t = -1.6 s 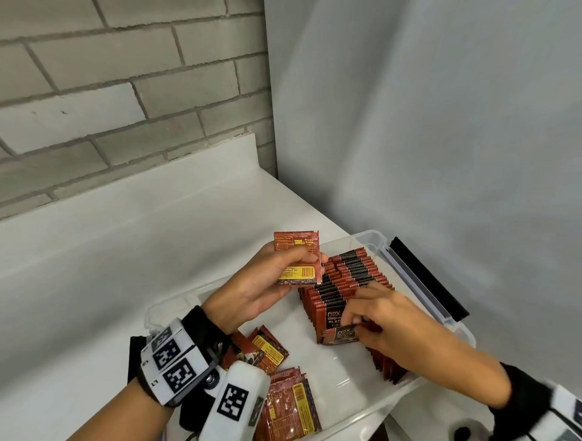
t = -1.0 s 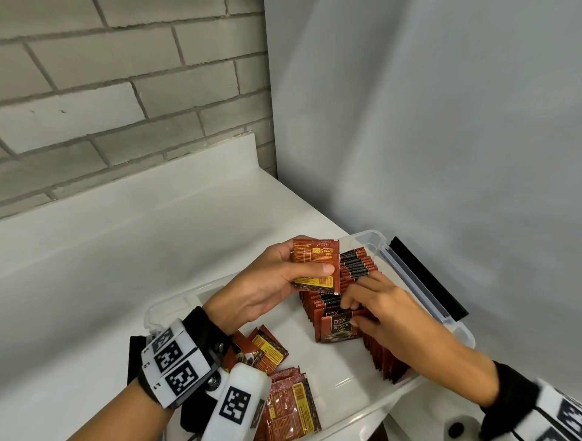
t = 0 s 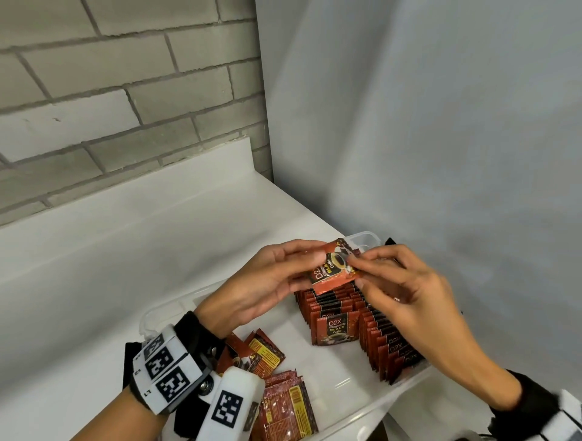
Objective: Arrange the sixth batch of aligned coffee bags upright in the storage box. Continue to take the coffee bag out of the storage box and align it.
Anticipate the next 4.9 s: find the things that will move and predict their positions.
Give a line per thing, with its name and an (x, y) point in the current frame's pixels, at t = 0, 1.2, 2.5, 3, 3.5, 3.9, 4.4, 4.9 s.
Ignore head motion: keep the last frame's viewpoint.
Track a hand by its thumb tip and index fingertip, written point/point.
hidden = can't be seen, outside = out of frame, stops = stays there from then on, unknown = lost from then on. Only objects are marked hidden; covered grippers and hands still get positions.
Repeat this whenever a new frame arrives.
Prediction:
red coffee bag: (333, 266) (333, 330) (338, 329) (333, 334) (333, 331) (332, 333) (338, 333) (338, 333)
bunch of red coffee bags: (275, 398) (275, 398) (275, 398) (275, 398) (275, 398) (275, 398) (243, 416) (240, 410)
left hand: (319, 252)/(333, 248) (327, 298)/(353, 293) (312, 355)/(345, 331) (308, 332)/(331, 285) (314, 362)/(337, 333) (298, 339)/(318, 327) (214, 406)/(264, 333) (220, 395)/(239, 363)
right hand: (357, 286)/(346, 260) (327, 342)/(331, 353) (322, 330)/(327, 338) (324, 327)/(328, 331) (327, 333)/(334, 339) (327, 334)/(335, 344) (288, 413)/(272, 360) (274, 406)/(270, 392)

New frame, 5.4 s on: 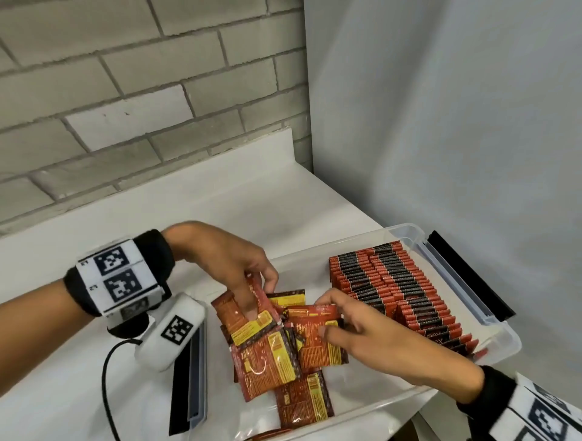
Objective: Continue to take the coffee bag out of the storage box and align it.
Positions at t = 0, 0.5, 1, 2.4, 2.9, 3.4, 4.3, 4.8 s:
bunch of red coffee bags: (277, 338) (276, 324) (345, 269) (377, 226) (373, 228) (375, 234) (350, 205) (369, 216)
left hand: (262, 315)/(265, 302) (266, 304)/(271, 301) (342, 257)/(356, 255) (375, 218)/(391, 228) (367, 233)/(373, 222) (373, 253)/(380, 237) (353, 211)/(365, 199) (363, 209)/(381, 225)
right hand: (312, 329)/(309, 321) (309, 329)/(301, 320) (362, 272)/(358, 249) (385, 265)/(387, 239) (384, 271)/(382, 241) (406, 253)/(397, 243) (397, 256)/(388, 241) (417, 246)/(403, 235)

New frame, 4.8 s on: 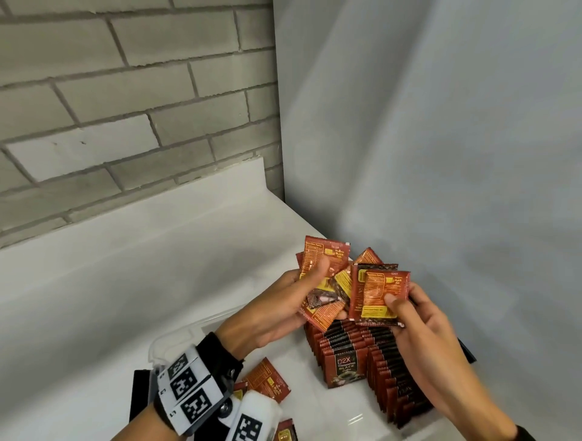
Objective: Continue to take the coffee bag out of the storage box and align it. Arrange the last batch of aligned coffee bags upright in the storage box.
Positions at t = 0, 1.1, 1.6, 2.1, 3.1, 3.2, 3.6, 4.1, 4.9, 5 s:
bunch of red coffee bags: (341, 284) (345, 296) (341, 302) (344, 323) (350, 332) (350, 334) (346, 333) (339, 310) (315, 291) (312, 287)
left hand: (335, 262)/(352, 271) (334, 272)/(350, 263) (353, 316)/(375, 292) (363, 327)/(375, 321) (367, 316)/(372, 282) (368, 328)/(369, 274) (345, 270)/(372, 301) (349, 316)/(361, 273) (339, 303)/(348, 293) (337, 293)/(343, 278)
right hand: (386, 296)/(373, 281) (380, 312)/(360, 279) (356, 310)/(357, 282) (327, 389)/(347, 274) (328, 374)/(339, 292) (323, 378)/(336, 294) (326, 381)/(331, 294) (369, 331)/(366, 270) (368, 333)/(354, 319) (370, 324)/(355, 301)

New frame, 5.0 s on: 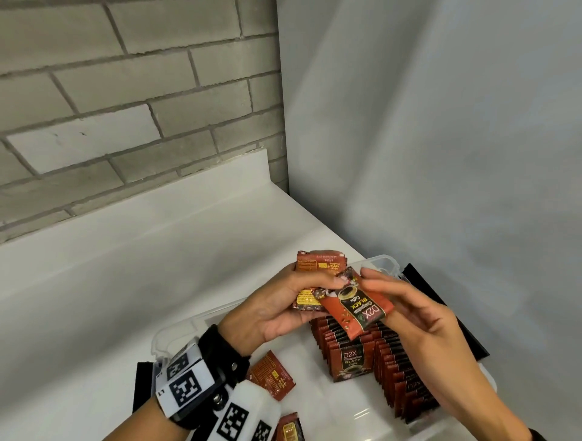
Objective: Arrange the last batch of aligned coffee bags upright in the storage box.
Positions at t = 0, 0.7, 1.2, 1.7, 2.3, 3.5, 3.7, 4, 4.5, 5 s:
red coffee bag: (353, 303) (359, 286) (350, 366) (354, 369) (354, 373) (354, 373) (354, 373) (354, 373) (354, 373) hidden
red coffee bag: hidden hidden (315, 274) (327, 286) (344, 300) (354, 287) (357, 281) (360, 276) (354, 334) (356, 376)
left hand: (343, 285)/(349, 269) (337, 252)/(337, 240) (325, 255)/(336, 249) (338, 268)/(345, 251) (352, 282)/(354, 256) (344, 263)/(345, 238) (343, 265)/(343, 238) (342, 269)/(342, 238) (332, 259)/(337, 248) (339, 269)/(345, 246)
right hand: (377, 317)/(362, 293) (387, 311)/(373, 288) (363, 373)/(352, 362) (357, 360)/(351, 349) (363, 321)/(358, 303) (361, 323)/(352, 322) (370, 312)/(369, 316) (375, 298)/(371, 290) (383, 333)/(377, 324) (366, 369)/(359, 366)

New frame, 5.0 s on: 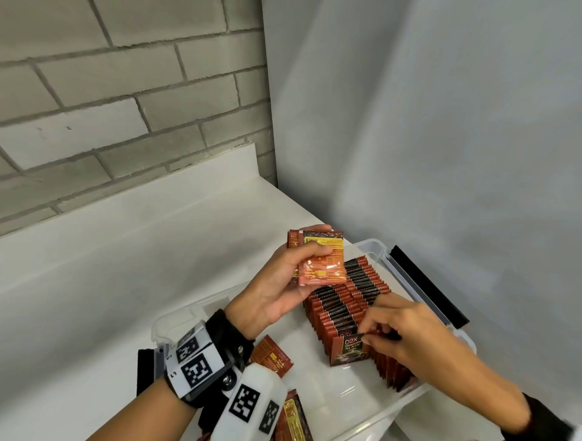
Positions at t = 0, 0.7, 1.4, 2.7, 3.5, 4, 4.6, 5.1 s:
bunch of red coffee bags: (317, 257) (321, 263) (326, 263) (319, 259) (318, 259) (326, 262) (325, 271) (325, 261)
red coffee bag: (323, 258) (333, 268) (365, 259) (349, 345) (353, 355) stops
red coffee bag: hidden hidden (327, 262) (319, 259) (319, 259) (332, 263) (363, 256) (353, 291)
left hand: (332, 249)/(336, 228) (341, 262)/(342, 233) (332, 228)/(353, 239) (343, 252)/(345, 238) (330, 256)/(344, 237) (344, 262)/(352, 245) (332, 226)/(360, 251) (356, 272)/(360, 249)
right hand: (359, 343)/(353, 340) (355, 345)/(352, 319) (380, 271)/(380, 256) (356, 346)/(356, 341) (352, 346)/(345, 337) (351, 334)/(354, 306) (374, 276)/(375, 272) (371, 282)/(356, 277)

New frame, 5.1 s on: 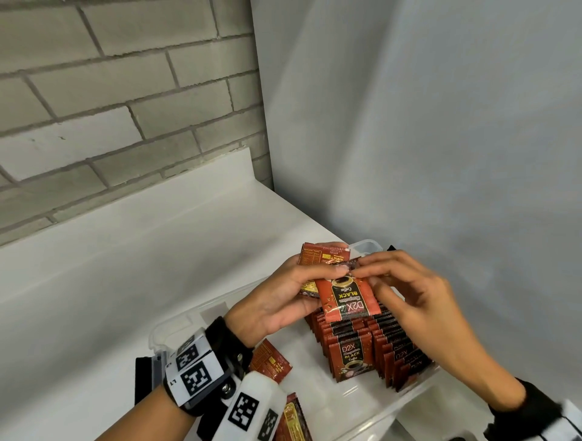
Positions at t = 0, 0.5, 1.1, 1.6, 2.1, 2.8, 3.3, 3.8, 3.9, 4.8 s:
bunch of red coffee bags: (320, 264) (308, 254) (305, 260) (309, 262) (317, 265) (315, 263) (323, 272) (312, 263) stops
red coffee bag: (347, 293) (349, 269) (351, 271) (348, 358) (352, 360) (354, 365) stops
red coffee bag: hidden hidden hidden (311, 264) (319, 267) (334, 281) (349, 298) (345, 280) (345, 280) (352, 288)
left hand: (351, 273)/(354, 250) (336, 255)/(336, 225) (331, 245)/(334, 228) (326, 249)/(332, 236) (336, 261)/(340, 235) (347, 279)/(350, 248) (350, 265)/(359, 269) (334, 255)/(343, 248) (334, 255)/(341, 245) (334, 250)/(339, 243)
right hand: (366, 283)/(351, 279) (352, 305)/(350, 302) (374, 289)/(371, 276) (357, 352)/(347, 348) (356, 346)/(343, 339) (351, 304)/(348, 279) (367, 294)/(351, 281) (363, 291)/(359, 265) (350, 320)/(339, 279) (375, 298)/(366, 284)

